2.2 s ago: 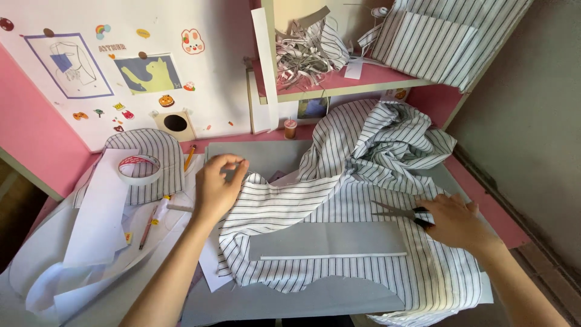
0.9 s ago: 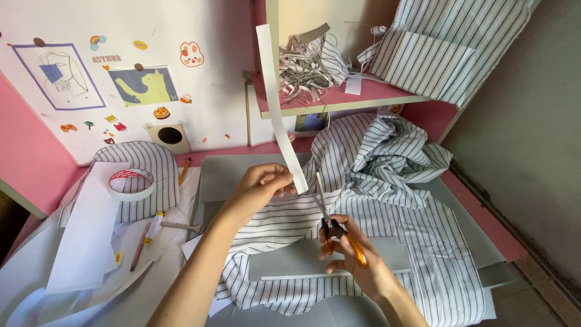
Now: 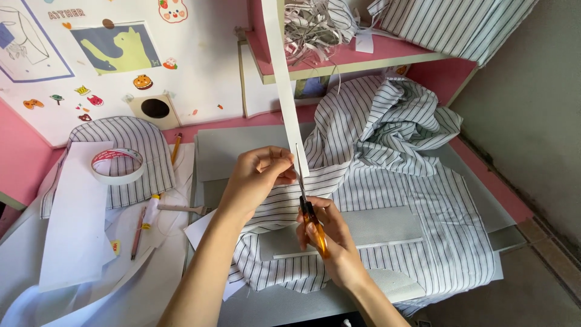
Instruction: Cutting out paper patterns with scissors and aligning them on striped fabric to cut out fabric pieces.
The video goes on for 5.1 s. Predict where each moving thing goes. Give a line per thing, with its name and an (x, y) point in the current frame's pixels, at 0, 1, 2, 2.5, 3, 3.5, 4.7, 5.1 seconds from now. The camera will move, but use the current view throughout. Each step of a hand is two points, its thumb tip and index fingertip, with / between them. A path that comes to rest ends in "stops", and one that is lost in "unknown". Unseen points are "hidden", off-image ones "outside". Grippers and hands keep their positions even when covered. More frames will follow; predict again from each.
orange-handled scissors: (307, 207) (306, 209) (304, 222) (331, 209) (312, 197) (297, 174) stops
wide white tape strip: (284, 86) (285, 90) (280, 77) (282, 84) (282, 82) (281, 70) (280, 66) (282, 65)
right hand: (309, 225)/(304, 207) (306, 228)/(305, 210) (309, 236)/(306, 225) (343, 228)/(323, 211) (315, 213)/(300, 208) (294, 191)/(281, 187) (291, 193)/(286, 175) (301, 187)/(288, 192)

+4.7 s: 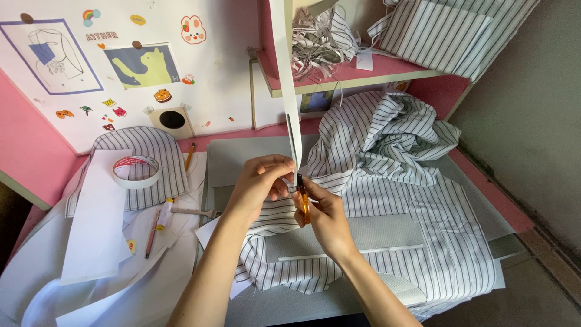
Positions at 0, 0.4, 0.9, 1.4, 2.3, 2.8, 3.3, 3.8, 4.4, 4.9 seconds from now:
orange-handled scissors: (300, 178) (302, 177) (307, 165) (294, 143) (292, 140) (295, 141) (294, 141) (301, 146) (293, 106) (292, 104)
wide white tape strip: (286, 80) (288, 79) (288, 77) (285, 68) (284, 67) (284, 67) (286, 68) (288, 71) (287, 65) (287, 66)
narrow white tape strip: hidden hidden hidden hidden hidden hidden hidden (297, 167) (293, 149) (294, 150)
right hand: (294, 195)/(290, 179) (304, 188)/(292, 193) (310, 179)/(299, 185) (294, 155)/(281, 154) (291, 150)/(281, 147) (292, 152)/(283, 147) (289, 152)/(286, 148) (303, 154)/(293, 159) (289, 115)/(283, 123) (287, 112)/(280, 116)

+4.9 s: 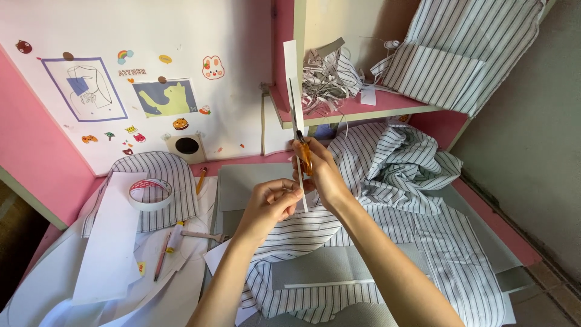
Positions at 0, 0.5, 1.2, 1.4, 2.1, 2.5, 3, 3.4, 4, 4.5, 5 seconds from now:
orange-handled scissors: (300, 136) (297, 138) (302, 136) (304, 137) (303, 115) (300, 107) (297, 107) (296, 108) (297, 109) stops
wide white tape strip: (296, 103) (296, 103) (295, 101) (296, 101) (296, 92) (296, 87) stops
narrow white tape strip: (300, 178) (300, 179) (300, 175) (302, 175) (293, 162) (295, 159) stops
left hand: (301, 194)/(306, 194) (301, 193)/(306, 193) (301, 195)/(306, 195) (301, 196)/(306, 196) (292, 193)/(294, 194) (294, 195)/(296, 196) (295, 195)/(296, 197) (294, 194)/(295, 197) (295, 195)/(295, 199) stops
right hand: (295, 144)/(288, 147) (293, 148)/(288, 150) (296, 145)/(291, 151) (301, 143)/(295, 153) (304, 116)/(300, 129) (298, 113)/(297, 125) (296, 110)/(293, 120) (291, 115)/(287, 122) (294, 120)/(292, 126) (295, 125)/(286, 117) (292, 128)/(285, 113)

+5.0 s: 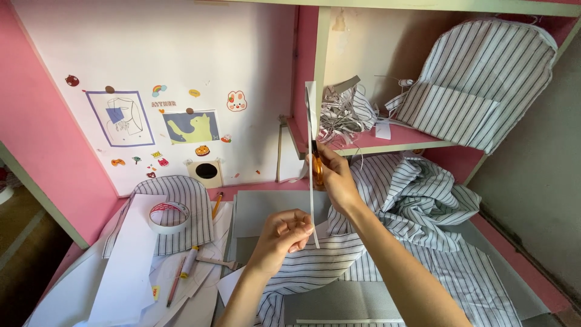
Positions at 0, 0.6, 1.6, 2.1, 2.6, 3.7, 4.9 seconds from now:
orange-handled scissors: (314, 147) (313, 147) (318, 147) (314, 137) (313, 135) (311, 134) (306, 134)
right hand: (309, 161)/(303, 145) (307, 159)/(303, 146) (319, 158)/(317, 169) (309, 146)/(310, 151) (309, 143)/(308, 151) (309, 142)/(307, 148) (302, 146)/(296, 140)

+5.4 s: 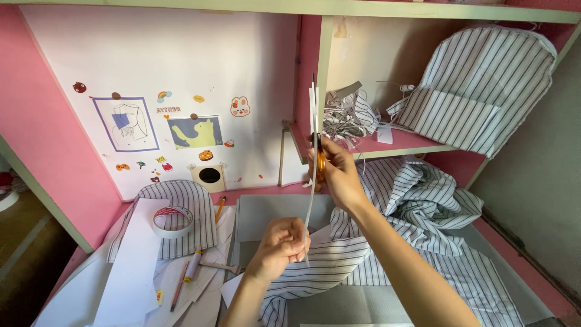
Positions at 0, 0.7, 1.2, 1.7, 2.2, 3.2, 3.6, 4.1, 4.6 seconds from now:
orange-handled scissors: (317, 140) (466, 256) (470, 282) stops
narrow white tape strip: (313, 186) (398, 263) (410, 304) (446, 291) (418, 289) (481, 302) (559, 324) (461, 287) (461, 298)
gray rectangular pattern piece: (358, 306) (358, 306) (358, 306) (368, 311) (378, 324) (385, 326) stops
large crumpled striped fabric: (369, 254) (369, 254) (369, 254) (377, 254) (377, 258) (383, 258) stops
left hand: (303, 245)/(299, 248) (346, 292)/(338, 291) (387, 277)/(377, 278) (409, 263)/(398, 270) (383, 260)/(379, 266) (437, 279)/(425, 283) (513, 303)/(493, 306) (440, 290)/(430, 297) (399, 321)/(386, 318)
right hand: (312, 152)/(309, 148) (486, 274)/(467, 244) (513, 290)/(506, 293) outside/(377, 304) (356, 322)/(348, 321) outside outside outside (564, 316)/(555, 312)

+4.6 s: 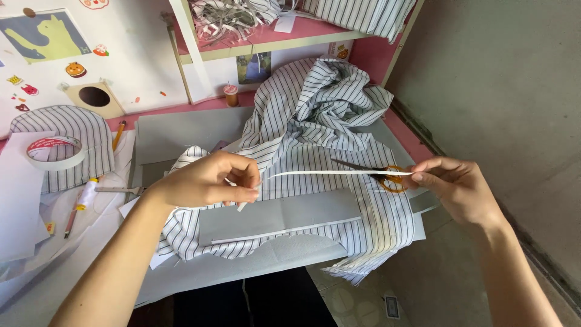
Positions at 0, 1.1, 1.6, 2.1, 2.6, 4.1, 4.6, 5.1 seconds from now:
narrow white tape strip: (327, 173) (302, 202) (289, 201) (282, 193) stops
left hand: (257, 199)/(245, 198) (229, 199)/(233, 200) (232, 202)/(230, 202) stops
right hand: (417, 176)/(411, 174) (383, 215)/(371, 211) (348, 199)/(344, 196) (337, 190)/(337, 190) (333, 189)/(337, 190) (332, 188)/(336, 188) (332, 188)/(335, 188) (334, 190)/(342, 189)

